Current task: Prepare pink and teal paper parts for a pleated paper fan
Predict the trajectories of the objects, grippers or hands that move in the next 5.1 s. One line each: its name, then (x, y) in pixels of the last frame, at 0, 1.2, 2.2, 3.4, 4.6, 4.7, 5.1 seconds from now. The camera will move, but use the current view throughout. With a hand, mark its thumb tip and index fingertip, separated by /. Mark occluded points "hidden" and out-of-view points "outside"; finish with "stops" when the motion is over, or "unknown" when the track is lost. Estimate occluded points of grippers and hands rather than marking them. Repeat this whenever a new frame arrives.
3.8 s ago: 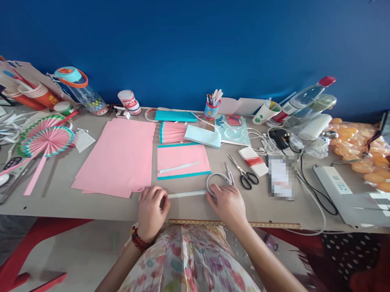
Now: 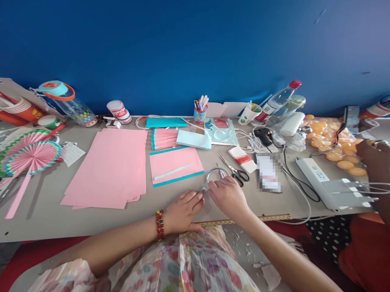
white double-sided tape roll: (216, 178) (216, 178) (232, 174) (227, 165) stops
pale blue paper strip: (202, 190) hidden hidden (191, 201) (188, 208) stops
left hand: (206, 237)/(205, 200) (207, 228)/(203, 200) (206, 222)/(205, 198) (186, 199)/(184, 194) (186, 201)/(185, 200) (186, 205)/(184, 200) (183, 203)/(182, 201)
right hand: (212, 187)/(214, 190) (211, 186)/(211, 182) (226, 181)/(228, 182) (201, 196)/(198, 194) (196, 202)/(193, 201) stops

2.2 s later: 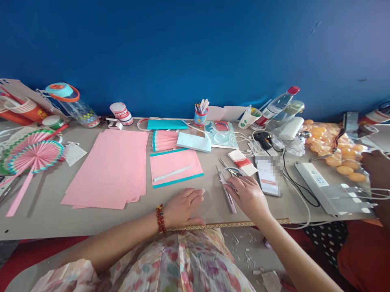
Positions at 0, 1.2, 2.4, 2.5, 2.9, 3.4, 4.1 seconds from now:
white double-sided tape roll: (232, 177) (226, 168) stops
pale blue paper strip: hidden (190, 199) (187, 205) (186, 205) (186, 205) (185, 192) (190, 176)
left hand: (205, 225)/(204, 200) (185, 201)/(183, 196) (185, 203)/(184, 201) (185, 207)/(183, 202) (182, 205)/(181, 203) (178, 193)/(178, 196) (165, 171)/(165, 175)
right hand: (225, 183)/(227, 184) (200, 198)/(197, 196) (195, 204)/(192, 203) (197, 204)/(192, 205) (196, 205)/(192, 205) (195, 190)/(191, 192) (217, 177)/(213, 177)

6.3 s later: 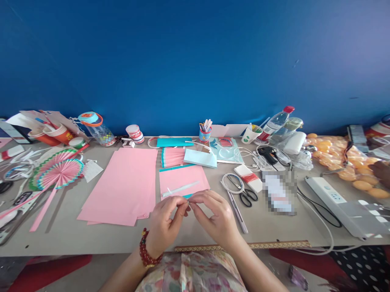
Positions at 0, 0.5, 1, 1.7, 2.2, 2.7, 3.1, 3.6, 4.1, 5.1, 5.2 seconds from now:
pale blue paper strip: (188, 203) (188, 203) (184, 192) (168, 199) (168, 196) (177, 196) (179, 197) (179, 201) (178, 199) (181, 193) (182, 193)
left hand: (184, 205)/(187, 209) (184, 205)/(186, 211) (162, 198)/(166, 204) (160, 195)/(163, 205) (155, 194)/(158, 201) (161, 199)/(161, 192) (160, 197)/(161, 198) (163, 200)/(162, 206) (156, 197)/(154, 204) (161, 195)/(161, 198) (161, 196)/(162, 198)
right hand: (195, 203)/(191, 206) (195, 202)/(192, 207) (229, 174)/(228, 176) (203, 199)/(201, 177) (185, 204)/(183, 203) (195, 201)/(192, 201) (196, 203)/(193, 203) (195, 207)/(192, 201) (196, 204)/(197, 198) (203, 187)/(203, 192) (203, 188)/(203, 192)

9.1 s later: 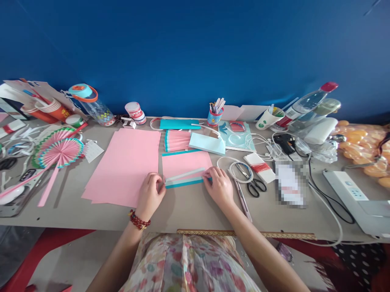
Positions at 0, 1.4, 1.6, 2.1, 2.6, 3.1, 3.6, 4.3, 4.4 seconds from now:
pale blue paper strip: (184, 181) (191, 188) stops
pale blue paper strip: (185, 174) (185, 174) (185, 174) (185, 174) (185, 176) (195, 185) (190, 194) (184, 190) (184, 190)
left hand: (162, 184)/(162, 183) (177, 210)/(174, 185) (176, 209)/(174, 186) (164, 184)/(167, 177) (168, 179)/(170, 171) (188, 192)/(186, 186) (177, 189)/(174, 191) stops
right hand: (206, 176)/(205, 175) (205, 190)/(204, 174) (204, 189)/(205, 173) (207, 174)/(204, 167) (205, 175)/(203, 175) (217, 185)/(216, 184) (210, 184)/(206, 181) (194, 193)/(189, 187) (194, 193)/(190, 188)

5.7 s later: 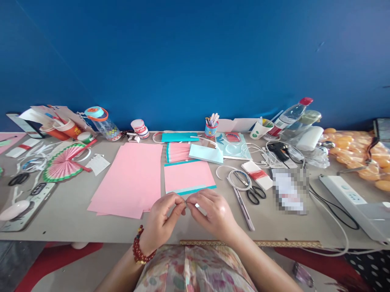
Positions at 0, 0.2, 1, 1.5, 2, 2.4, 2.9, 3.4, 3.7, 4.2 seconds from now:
pale blue paper strip: (188, 204) (189, 205) (189, 207) (187, 207) (188, 207) (189, 207) (188, 207) (164, 203) (174, 202) (176, 195)
white tape backing strip: hidden hidden hidden hidden hidden hidden (195, 201) (243, 162) (232, 167) (230, 167)
left hand: (183, 203)/(183, 214) (183, 203)/(182, 214) (184, 205)/(183, 216) (183, 207)/(183, 217) (184, 205)/(184, 214) (184, 206)/(185, 215) (180, 204)/(182, 215) (144, 198)/(151, 203) (157, 196)/(163, 201) (163, 193)/(169, 193)
right hand: (192, 204)/(187, 207) (190, 206)/(187, 208) (192, 208)/(189, 211) (192, 206)/(190, 212) (194, 208)/(190, 206) (195, 209)/(191, 212) (204, 199)/(201, 202) (265, 161)/(262, 160) (238, 165)/(236, 161) (188, 196)/(183, 195)

